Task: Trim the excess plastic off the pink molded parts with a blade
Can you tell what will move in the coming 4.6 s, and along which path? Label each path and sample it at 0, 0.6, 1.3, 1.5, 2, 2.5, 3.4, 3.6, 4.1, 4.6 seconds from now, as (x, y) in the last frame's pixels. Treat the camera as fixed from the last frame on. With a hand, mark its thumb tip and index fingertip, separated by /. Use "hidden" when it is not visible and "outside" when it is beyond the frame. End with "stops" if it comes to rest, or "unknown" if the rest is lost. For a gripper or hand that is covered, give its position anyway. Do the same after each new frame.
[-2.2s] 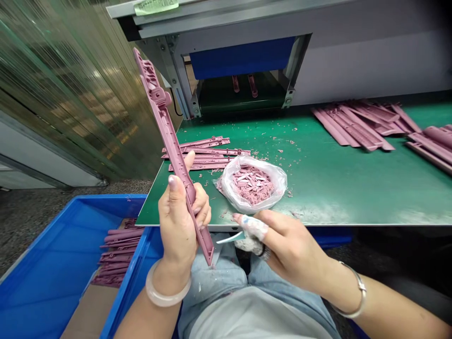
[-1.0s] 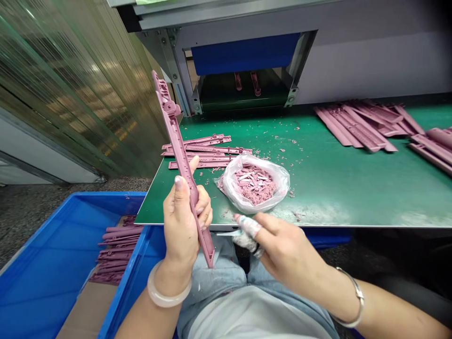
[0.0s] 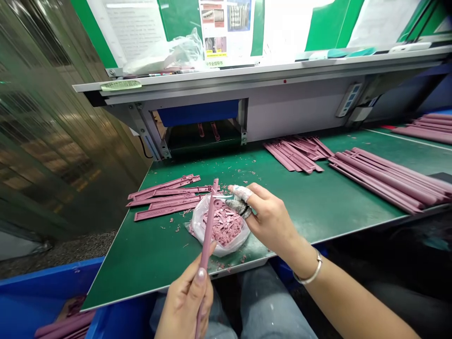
long pink molded plastic part: (206, 252) (207, 253) (206, 256) (209, 257) (202, 253) (195, 209) (171, 237) (176, 277) (208, 296) (194, 281)
small trimming blade: (226, 197) (231, 199) (234, 190) (232, 194) (212, 233) (227, 259) (241, 254) (242, 241) (235, 233) (202, 289)
left hand: (206, 262)/(214, 247) (196, 257)/(220, 251) (208, 253)/(219, 244) (211, 253)/(217, 248) (205, 230)/(210, 241) (190, 213)/(186, 192) (203, 251)/(220, 230) (217, 262)/(226, 238) (219, 241)/(236, 238) (201, 202)/(208, 213)
right hand: (246, 201)/(230, 187) (248, 204)/(233, 188) (255, 203)/(238, 199) (245, 206)/(238, 208) (214, 241)/(217, 241) (209, 280)/(220, 271) (253, 249)/(246, 256) (259, 246)/(249, 253) (233, 236)/(245, 244) (212, 298)/(210, 297)

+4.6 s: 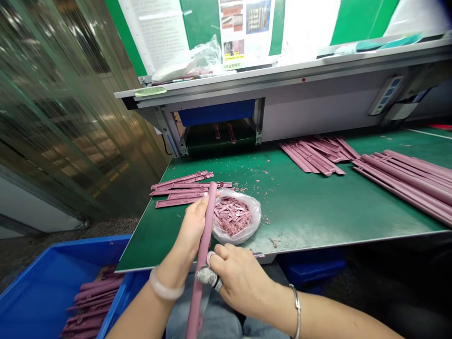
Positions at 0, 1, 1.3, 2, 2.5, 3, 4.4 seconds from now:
long pink molded plastic part: (203, 256) (179, 210) (179, 213) (202, 220) (198, 202) (180, 252) (205, 199)
small trimming blade: (209, 266) (218, 262) (222, 242) (215, 265) (240, 248) hidden hidden
left hand: (212, 193)/(218, 204) (174, 204)/(186, 212) (175, 206)/(188, 210) (203, 207)/(204, 219) (209, 225)/(198, 204) (205, 240)/(217, 220) (169, 152)/(185, 157)
right hand: (217, 275)/(215, 274) (241, 270)/(218, 254) (247, 258)/(227, 246) (249, 258)/(220, 251) (218, 259)/(228, 270) (253, 227)/(247, 235) (228, 243)/(222, 204)

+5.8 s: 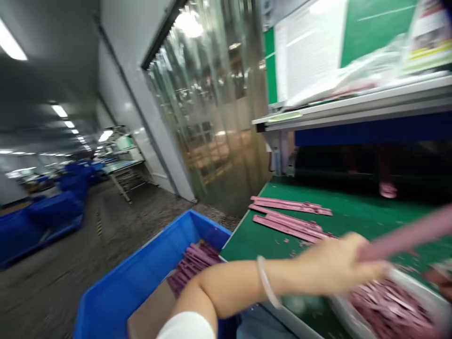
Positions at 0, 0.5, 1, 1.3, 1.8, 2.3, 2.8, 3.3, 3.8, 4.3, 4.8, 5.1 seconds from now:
long pink molded plastic part: (392, 243) (350, 255) (313, 266) (274, 204) (278, 207) (291, 212) (297, 222) (304, 220) (310, 276) (292, 229) (307, 228) (306, 228)
small trimming blade: hidden hidden hidden (365, 321) (349, 318) (380, 302) outside outside (389, 285) outside outside outside

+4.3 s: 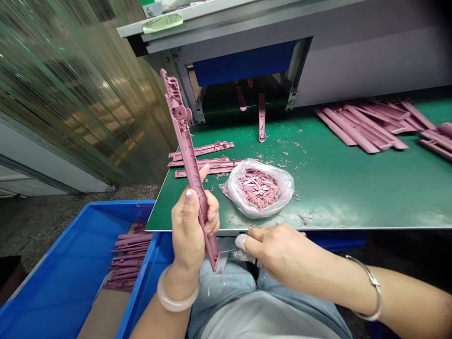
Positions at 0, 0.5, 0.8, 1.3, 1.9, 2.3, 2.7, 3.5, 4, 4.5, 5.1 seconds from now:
long pink molded plastic part: (191, 169) (204, 162) (203, 161) (197, 149) (182, 164) (230, 204) (237, 205) (242, 204) (236, 205) (243, 209) (227, 159)
small trimming blade: (230, 250) (231, 250) (239, 237) (235, 245) (236, 230) (263, 155) (262, 153) (273, 150) (279, 141) (269, 158) (259, 209)
left hand: (189, 189)/(208, 167) (204, 189)/(218, 167) (203, 190)/(218, 168) (206, 192)/(219, 168) (187, 179)/(198, 159) (235, 204)/(233, 189) (242, 209)/(237, 194) (233, 206)/(255, 199) (238, 206)/(251, 201) (245, 199)/(251, 203) (222, 147)/(226, 140)
right hand: (271, 252)/(253, 256) (266, 251)/(259, 258) (268, 239)/(258, 247) (269, 249)/(259, 253) (273, 233)/(245, 220) (292, 170)/(272, 147) (293, 167)/(271, 144) (291, 164)/(278, 141) (305, 159)/(284, 149) (263, 163)/(271, 166) (241, 227)/(250, 221)

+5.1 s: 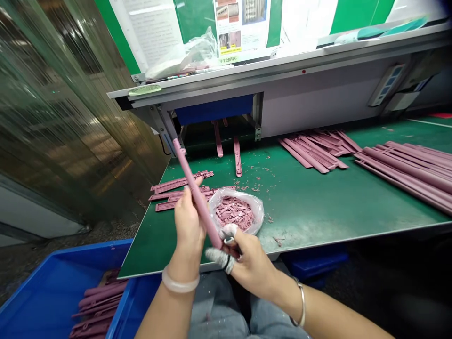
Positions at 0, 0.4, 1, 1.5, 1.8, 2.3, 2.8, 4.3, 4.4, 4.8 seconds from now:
long pink molded plastic part: (198, 198) (192, 214) (191, 220) (210, 271) (212, 268) (206, 252) hidden (200, 217) (197, 222) (196, 217)
small trimming blade: (230, 241) (242, 225) (248, 242) (244, 222) (238, 219) hidden hidden (224, 265) (236, 242) (257, 267)
left hand: (193, 188)/(199, 180) (213, 227)/(226, 219) (215, 232)/(229, 219) (236, 236)/(240, 218) (225, 222)/(234, 235) (209, 180)/(219, 181) unknown
right hand: (213, 262)/(222, 255) (262, 239)/(248, 240) (260, 238)/(253, 242) (256, 226)/(248, 232) (244, 223)/(244, 228) (221, 277)/(220, 274) (244, 279)/(226, 280) (249, 267)/(229, 257) (251, 256)/(237, 246) (238, 264)/(245, 284)

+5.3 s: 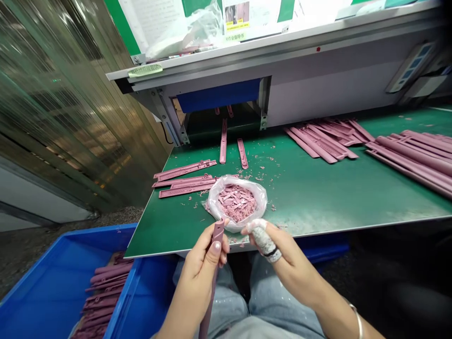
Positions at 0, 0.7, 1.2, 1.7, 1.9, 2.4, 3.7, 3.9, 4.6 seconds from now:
long pink molded plastic part: (210, 282) (194, 260) (187, 261) (209, 197) (253, 157) (309, 136) hidden hidden hidden
long pink molded plastic part: (224, 141) (224, 141) (224, 141) (224, 141) (224, 141) (226, 140) (86, 199) (79, 214) (122, 159)
small trimming blade: (249, 245) (238, 242) (237, 241) hidden hidden hidden (213, 239) (215, 242) (223, 225)
left hand: (218, 239)/(226, 223) (218, 247)/(221, 232) (216, 254)/(222, 236) (185, 145)/(190, 144) (211, 146)/(209, 146) (230, 138)/(229, 140) (110, 225)/(173, 206) (124, 251)/(182, 211) (139, 202)/(193, 198)
right hand: (260, 237)/(246, 237) (249, 248)/(234, 239) (255, 245)/(235, 240) (229, 257)/(221, 203) (271, 182)/(263, 160) (311, 137)/(311, 137) (248, 241)/(238, 244) (240, 245)/(236, 247) (253, 227)/(233, 220)

